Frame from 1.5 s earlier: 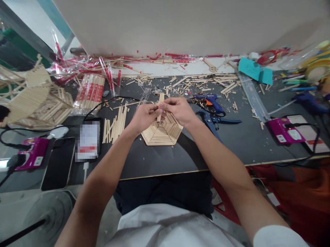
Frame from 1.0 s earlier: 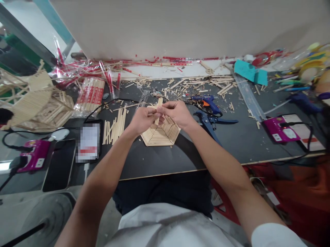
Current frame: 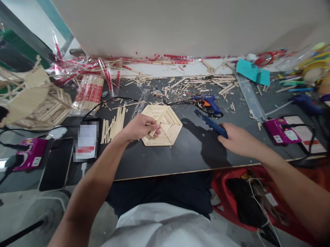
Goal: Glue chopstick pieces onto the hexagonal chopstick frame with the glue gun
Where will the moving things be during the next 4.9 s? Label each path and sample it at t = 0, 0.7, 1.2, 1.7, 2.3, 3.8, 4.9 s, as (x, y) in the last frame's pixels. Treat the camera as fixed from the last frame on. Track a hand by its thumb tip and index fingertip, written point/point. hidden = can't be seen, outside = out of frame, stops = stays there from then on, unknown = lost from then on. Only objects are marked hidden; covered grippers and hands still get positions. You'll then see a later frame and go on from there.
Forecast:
blue cutting pliers: (216, 127) (180, 126) (177, 127) (176, 127) (175, 127) (210, 131) (212, 129)
left hand: (161, 127)/(159, 133) (164, 131)/(159, 137) (160, 132)/(157, 139) (159, 132)/(156, 140) (160, 132)/(156, 140) (104, 130)/(103, 133) (120, 133)/(119, 141)
right hand: (218, 136)/(217, 134) (182, 135)/(185, 137) (180, 136)/(184, 137) (180, 136)/(183, 137) (173, 132)/(183, 137) (205, 136)/(218, 131) (209, 135)/(222, 123)

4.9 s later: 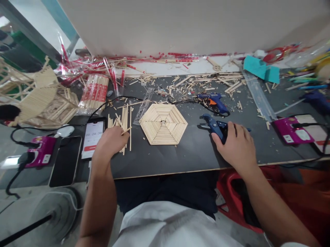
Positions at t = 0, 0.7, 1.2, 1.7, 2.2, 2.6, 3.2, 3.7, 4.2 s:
wooden chopstick: hidden hidden (128, 133) (167, 79) (179, 78) (174, 84) (169, 84) (168, 85) (166, 87)
left hand: (125, 132)/(124, 140) (128, 133)/(124, 141) (127, 135)/(124, 142) (155, 111)/(152, 118) (163, 101)/(167, 101) (161, 103)/(162, 102) (162, 107)/(164, 110) (165, 105)/(165, 110) (165, 105)/(165, 110)
right hand: (214, 134)/(229, 122) (216, 133)/(221, 125) (201, 131)/(199, 125) (170, 106)/(169, 101) (170, 94)/(171, 102) (166, 97)/(167, 103) (161, 100)/(162, 106) stops

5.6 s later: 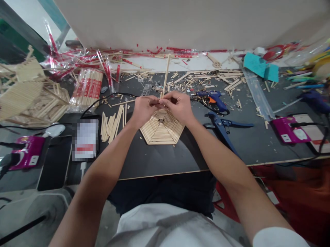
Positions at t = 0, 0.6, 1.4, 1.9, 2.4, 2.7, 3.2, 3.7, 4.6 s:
wooden chopstick: (166, 80) (166, 80) (165, 81) (165, 82) (165, 79) (164, 80) (164, 84) (164, 84) (164, 88)

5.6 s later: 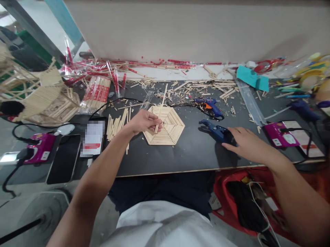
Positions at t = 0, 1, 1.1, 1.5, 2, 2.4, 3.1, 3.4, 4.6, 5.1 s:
blue cutting pliers: (220, 133) (207, 122) (210, 122) (218, 124) (218, 124) (218, 124) (218, 124) (218, 124) (218, 124) (212, 127)
wooden chopstick: (162, 108) (156, 92) (158, 94) (178, 101) (181, 102) (195, 95) (190, 97) (191, 95) (177, 107) (163, 114)
left hand: (165, 123)/(162, 127) (159, 112)/(161, 115) (161, 113)/(162, 115) (171, 121)/(173, 124) (170, 120)/(173, 122) (166, 118)/(168, 117) (178, 113)/(181, 112) unknown
right hand: (221, 142)/(223, 130) (204, 126)/(214, 119) (206, 129)/(217, 120) (176, 123)/(175, 118) (174, 113)/(174, 116) (187, 104)/(187, 105) (184, 106)/(183, 107) (185, 106)/(184, 106) (169, 115)/(171, 117) (209, 137)/(218, 119)

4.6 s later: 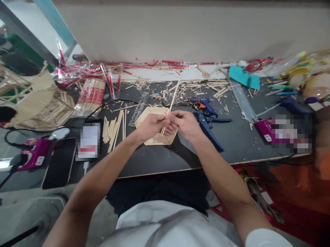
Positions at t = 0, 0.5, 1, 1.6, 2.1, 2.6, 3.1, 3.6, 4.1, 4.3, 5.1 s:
blue cutting pliers: (207, 124) (206, 126) (204, 125) (180, 127) (177, 128) (175, 129) (172, 127) (198, 124) (199, 126) stops
wooden chopstick: (171, 108) (158, 114) (160, 116) (166, 120) (166, 121) (164, 122) (155, 139) (149, 121) (146, 118) stops
left hand: (172, 121)/(173, 127) (158, 125)/(159, 130) (162, 127)/(161, 131) (168, 132)/(165, 136) (170, 132)/(165, 137) (167, 133)/(164, 138) (167, 134)/(163, 140) (153, 119)/(154, 124) (149, 114)/(152, 119) stops
right hand: (163, 115)/(166, 117) (204, 135)/(212, 117) (205, 134)/(206, 135) (185, 137)/(187, 138) (183, 137)/(183, 139) (173, 134)/(183, 138) (176, 129)/(184, 138) (197, 129)/(206, 123) (180, 107)/(179, 104) (164, 91)/(158, 92) (152, 90)/(152, 93)

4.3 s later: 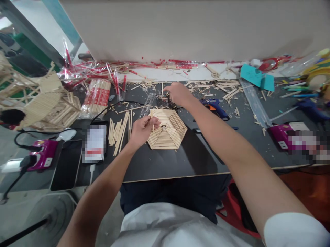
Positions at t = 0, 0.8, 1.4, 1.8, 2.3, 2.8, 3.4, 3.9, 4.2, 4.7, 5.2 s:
short chopstick offcut: (162, 88) (165, 93) (159, 121) (161, 119) (157, 119) (169, 116) (172, 115) (177, 109) (174, 115) (170, 114) hidden
wooden chopstick: hidden hidden hidden hidden hidden hidden hidden hidden (126, 122) (154, 99) (177, 97)
left hand: (156, 118)/(158, 122) (155, 117)/(157, 120) (158, 123)/(158, 129) (159, 123)/(161, 127) (155, 123)/(155, 130) (113, 127)/(109, 130) (135, 132)/(131, 136) (130, 132)/(125, 133) (129, 135)/(125, 138) (153, 116)/(151, 118) (168, 110)/(165, 118)
right hand: (171, 92)/(164, 93) (160, 92)/(160, 95) (156, 121)/(157, 123) (158, 118)/(159, 120) (156, 120)/(157, 120) (167, 116)/(165, 117) (169, 114)/(167, 115) (175, 109)/(173, 111) (171, 116)/(171, 117) (165, 116)/(164, 115) (173, 110)/(173, 110)

